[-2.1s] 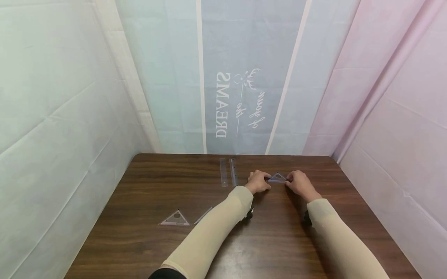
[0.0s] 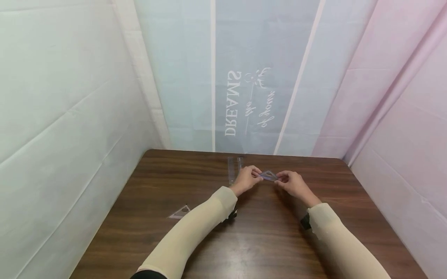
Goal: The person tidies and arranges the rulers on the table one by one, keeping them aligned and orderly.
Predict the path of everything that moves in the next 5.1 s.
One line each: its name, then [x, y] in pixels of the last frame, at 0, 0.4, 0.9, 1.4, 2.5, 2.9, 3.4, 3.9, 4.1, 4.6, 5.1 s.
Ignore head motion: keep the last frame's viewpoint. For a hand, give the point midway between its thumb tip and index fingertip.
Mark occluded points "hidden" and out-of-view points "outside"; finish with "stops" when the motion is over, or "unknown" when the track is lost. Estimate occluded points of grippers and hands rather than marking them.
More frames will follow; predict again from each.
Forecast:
blue transparent triangle ruler: [268, 177] [261, 177] [255, 180] [252, 186] [250, 203] [250, 208] [250, 212] stops
left hand: [265, 177] [259, 178] [253, 183] [250, 189] [246, 207] [246, 213] [245, 218] stops
right hand: [281, 181] [273, 181] [268, 185] [264, 190] [262, 207] [262, 213] [263, 218] stops

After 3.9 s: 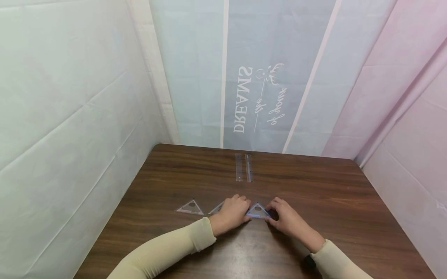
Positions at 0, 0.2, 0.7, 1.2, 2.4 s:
left hand: [252, 216] [252, 217] [252, 218] [252, 216] [252, 192]
right hand: [270, 219] [269, 219] [269, 220] [269, 219] [264, 199]

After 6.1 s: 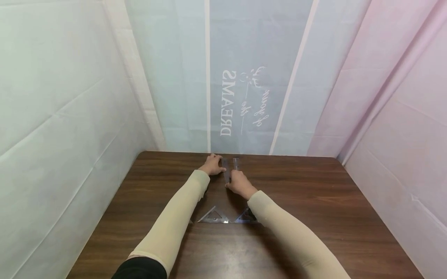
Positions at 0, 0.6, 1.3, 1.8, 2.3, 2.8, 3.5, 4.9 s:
clear straight ruler: [226, 172] [227, 170] [225, 168] [224, 167] [225, 169] [226, 172] [229, 174] [248, 185]
left hand: [227, 164] [227, 161] [222, 157] [221, 156] [221, 156] [221, 158] [227, 160] [248, 173]
right hand: [231, 184] [232, 182] [231, 180] [231, 181] [231, 180] [234, 183] [237, 187] [258, 200]

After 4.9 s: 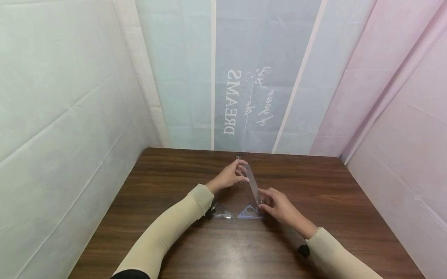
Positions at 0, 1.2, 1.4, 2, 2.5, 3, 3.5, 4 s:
clear straight ruler: [252, 184] [267, 195] [267, 197] [268, 201] stops
left hand: [252, 173] [267, 183] [268, 186] [269, 189] [269, 189] [269, 190] [268, 190] [266, 185]
right hand: [262, 200] [275, 212] [276, 215] [276, 217] [276, 217] [276, 218] [276, 218] [276, 215]

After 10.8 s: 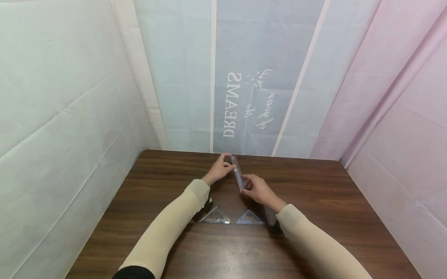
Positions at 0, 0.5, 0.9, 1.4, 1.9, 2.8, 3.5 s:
blue transparent straight ruler: [238, 173] [244, 175] [252, 179] [261, 186] [270, 193] [277, 201] [278, 203]
left hand: [237, 161] [243, 164] [250, 168] [260, 174] [269, 178] [278, 189] [279, 191]
right hand: [245, 185] [252, 188] [259, 193] [270, 200] [278, 205] [286, 215] [286, 217]

